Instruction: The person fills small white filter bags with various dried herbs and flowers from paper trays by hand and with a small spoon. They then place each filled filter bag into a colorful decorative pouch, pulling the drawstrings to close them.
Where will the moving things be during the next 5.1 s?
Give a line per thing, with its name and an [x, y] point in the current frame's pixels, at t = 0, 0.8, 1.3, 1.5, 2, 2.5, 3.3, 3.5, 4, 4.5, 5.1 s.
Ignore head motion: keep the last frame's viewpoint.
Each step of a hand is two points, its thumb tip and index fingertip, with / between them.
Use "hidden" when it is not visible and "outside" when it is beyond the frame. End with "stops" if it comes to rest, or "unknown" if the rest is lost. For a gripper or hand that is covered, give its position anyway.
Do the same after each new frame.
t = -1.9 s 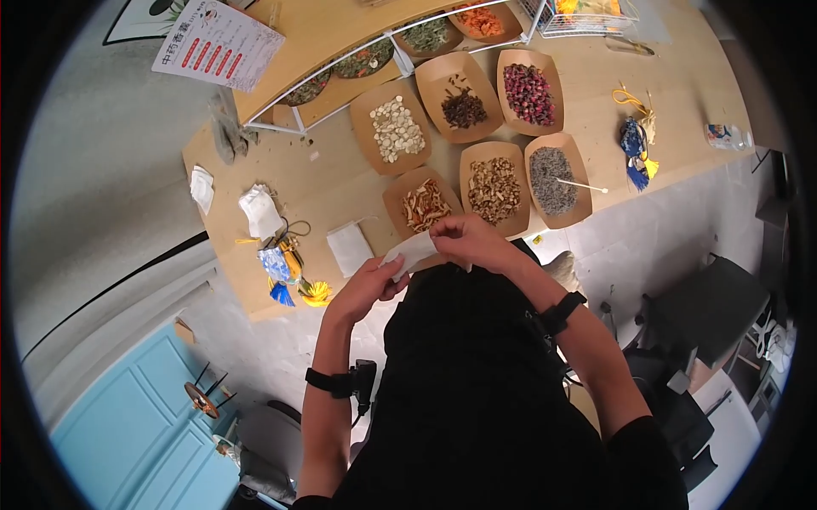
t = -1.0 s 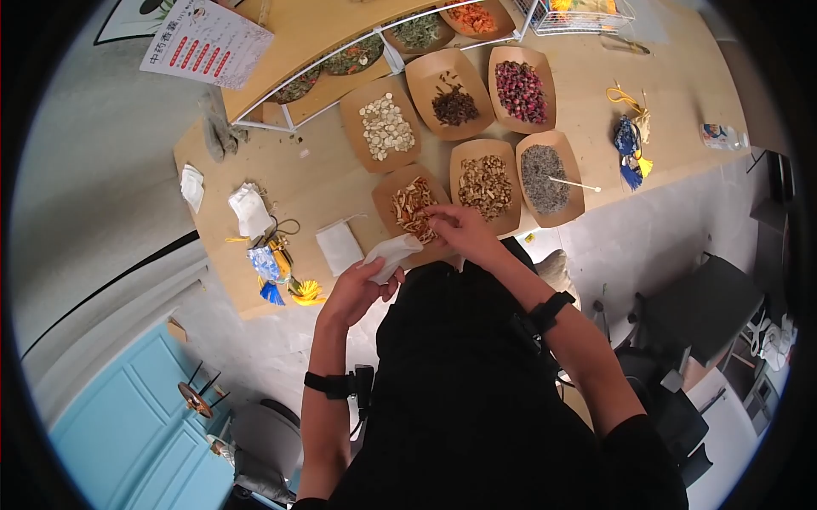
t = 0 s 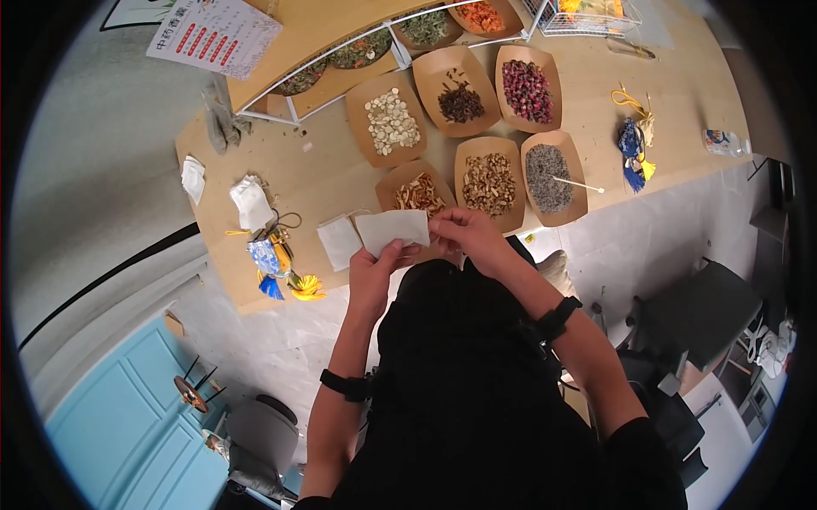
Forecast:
white filter bag: [392, 229] [392, 235] [392, 238] [392, 238] [396, 236] [394, 234] [389, 236] [391, 237] [367, 240] [375, 236] [402, 272]
left hand: [399, 242]/[403, 232] [397, 246]/[403, 236] [405, 247]/[406, 236] [404, 244]/[406, 235] [401, 243]/[405, 238] [401, 243]/[403, 236] [401, 242]/[401, 236] [401, 240]/[401, 234] [373, 247]/[370, 235] [382, 245]/[379, 231] [395, 266]/[393, 258]
right hand: [436, 227]/[430, 227] [426, 242]/[417, 240] [422, 241]/[415, 236] [422, 246]/[413, 234] [419, 248]/[418, 237] [423, 245]/[423, 239] [420, 246]/[416, 240] [417, 243]/[412, 238] [426, 227]/[424, 215] [408, 235]/[407, 232] [414, 271]/[419, 262]

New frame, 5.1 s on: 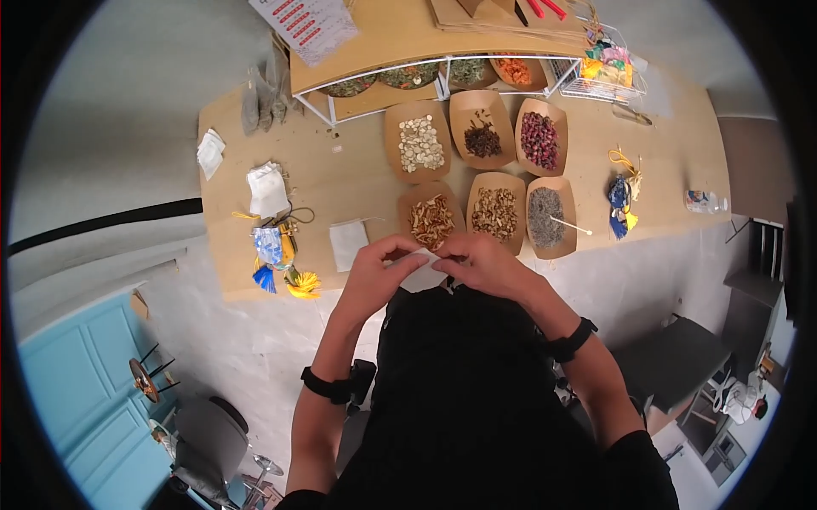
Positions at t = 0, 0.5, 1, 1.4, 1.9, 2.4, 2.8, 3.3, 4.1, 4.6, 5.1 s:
white filter bag: [423, 272] [415, 286] [364, 276] [355, 246] stops
gold drawstring pouch with yellow tassel: [634, 186] [634, 186] [634, 186] [634, 186] [634, 186] [634, 186] [634, 186] [634, 186] [672, 195] [666, 264] [664, 267]
left hand: [422, 262]/[420, 256] [404, 264]/[405, 268] [347, 255]/[347, 258] [339, 229]/[341, 233] [339, 237]/[321, 228] [383, 243]/[362, 215] [339, 292]/[326, 280] [389, 318]/[396, 343] [628, 225]/[615, 201] [635, 276]/[639, 232] [640, 275]/[660, 250]
right hand: [439, 268]/[442, 263] [447, 281]/[448, 276] [495, 266]/[493, 252] [531, 279]/[528, 272] [535, 290]/[533, 284] [553, 320]/[551, 317] [569, 306]/[566, 316] [642, 212]/[642, 211] [656, 202]/[665, 187] [688, 256]/[692, 240] [663, 278]/[665, 263]

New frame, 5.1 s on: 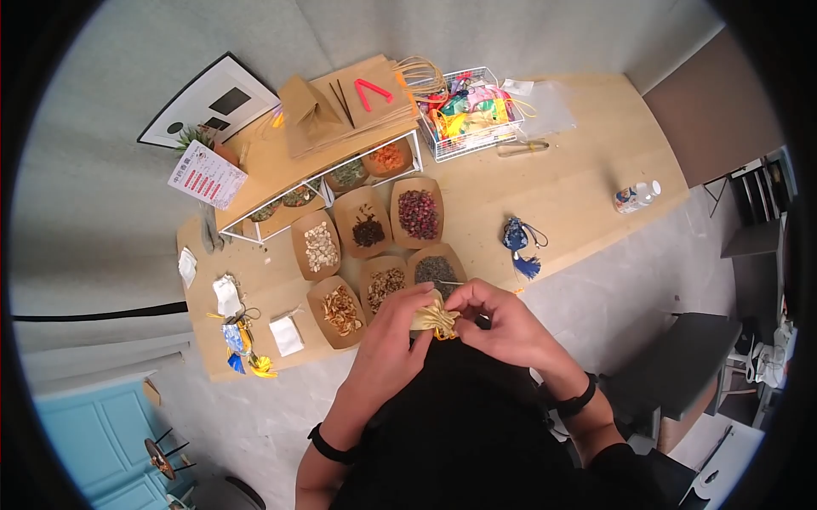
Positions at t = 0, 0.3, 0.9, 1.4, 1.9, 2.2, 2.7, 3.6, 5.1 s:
gold drawstring pouch with yellow tassel: [433, 316] [434, 315] [441, 289] [444, 298] [440, 292] [439, 293] [433, 337] [436, 360] [235, 358]
white filter bag: hidden hidden hidden hidden hidden hidden [441, 331] [449, 350] [416, 324]
left hand: [428, 327]/[431, 300] [416, 322]/[425, 298] [439, 308]/[435, 291] [435, 305]/[424, 292] [425, 298]/[415, 283] [420, 299]/[415, 285] [436, 357]/[439, 287] [445, 382]/[459, 344] [226, 356]/[231, 354]
right hand: [455, 324]/[449, 310] [457, 323]/[461, 326] [459, 311]/[463, 314] [464, 310]/[468, 309] [457, 294]/[458, 275] [457, 293]/[455, 273] [458, 317]/[453, 306] [460, 342]/[461, 334] [420, 289]/[411, 298]

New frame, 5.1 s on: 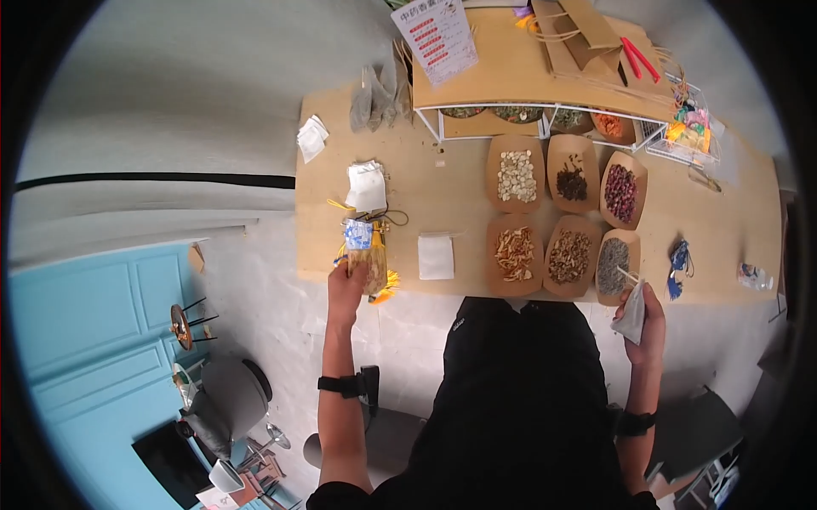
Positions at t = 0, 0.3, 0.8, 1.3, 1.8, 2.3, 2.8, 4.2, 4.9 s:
gold drawstring pouch with yellow tassel: [365, 268] [359, 238] stops
white filter bag: [631, 314] [608, 329] [594, 345] [609, 300] [653, 299] [672, 290] [664, 308] [640, 317] [587, 324]
left hand: [363, 265]/[367, 264] [342, 246]/[325, 235] [391, 238]/[363, 219] [607, 300]/[606, 284] [643, 291]/[643, 284] [653, 290]/[656, 287] [651, 318]/[663, 298] [629, 341]/[641, 295] [587, 336]/[595, 309]
right hand: [650, 284]/[636, 287] [627, 302]/[612, 307] [617, 319]/[602, 323] [638, 284]/[623, 274] [670, 301]/[670, 296] [682, 324]/[695, 300] [674, 331]/[675, 322] [666, 345]/[679, 329] [674, 341]/[676, 315]

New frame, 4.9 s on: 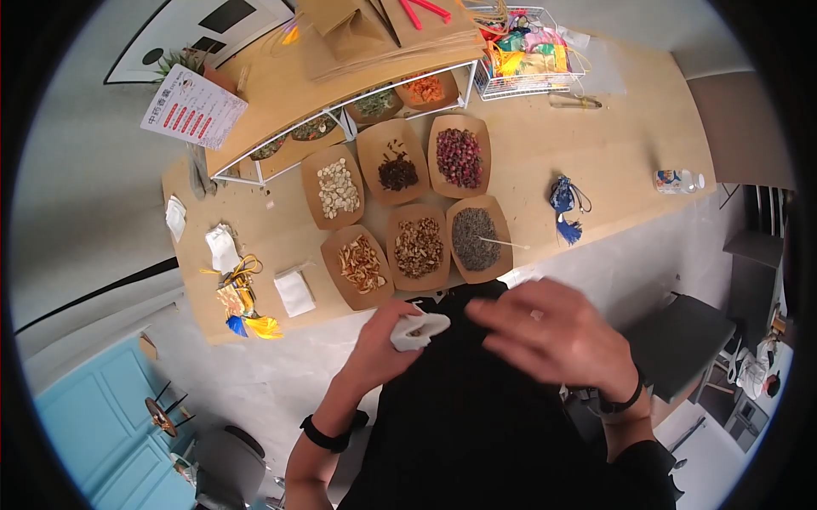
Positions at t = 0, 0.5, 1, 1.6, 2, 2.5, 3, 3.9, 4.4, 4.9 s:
white filter bag: [416, 330] [408, 259] [406, 259] [404, 271] [403, 283] [406, 285] [428, 314] [409, 262] [403, 269] [408, 275]
left hand: [424, 341]/[418, 313] [407, 287]/[391, 267] [415, 282]/[397, 278] [411, 293]/[397, 289] [412, 305]/[396, 301] [419, 311]/[401, 290] [426, 331]/[408, 297] [393, 282]/[383, 261] [393, 290]/[378, 270] [395, 299]/[381, 278]
right hand: [499, 344]/[480, 316] [544, 296]/[542, 280] [559, 291]/[559, 279] [558, 292]/[558, 279] [557, 293]/[557, 281] [547, 287]/[547, 275] [459, 349]/[459, 323] [514, 269]/[505, 265] [496, 274]/[488, 271] [431, 263]/[425, 266]

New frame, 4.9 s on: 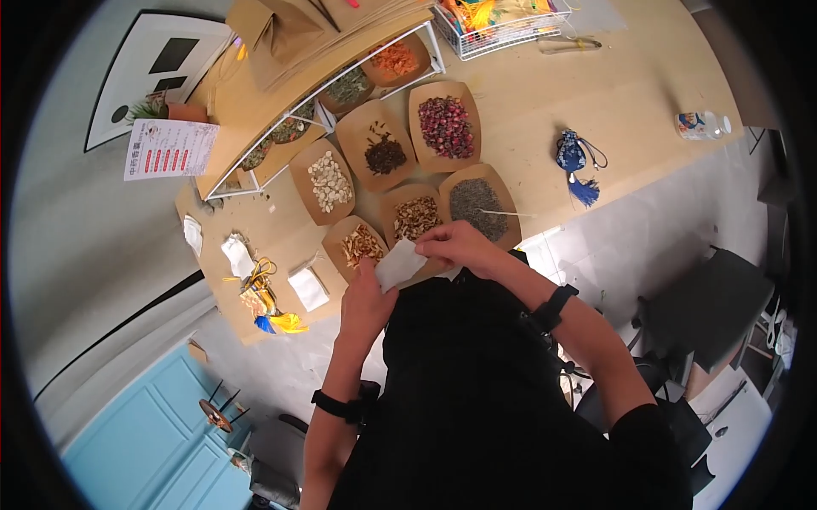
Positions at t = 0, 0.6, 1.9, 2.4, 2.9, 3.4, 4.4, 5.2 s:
left hand: [391, 289]/[374, 269] [388, 289]/[371, 270] [393, 261]/[409, 268] [398, 273]/[404, 267] [388, 274]/[403, 277] [386, 276]/[389, 281] [369, 265]/[378, 270] [386, 267]/[395, 270]
right hand: [419, 249]/[417, 252] [410, 249]/[408, 246] [416, 257]/[413, 261] [419, 273]/[409, 272] [415, 277]/[413, 278] [414, 265]/[411, 265] [412, 252]/[411, 255] [405, 257]/[402, 262]

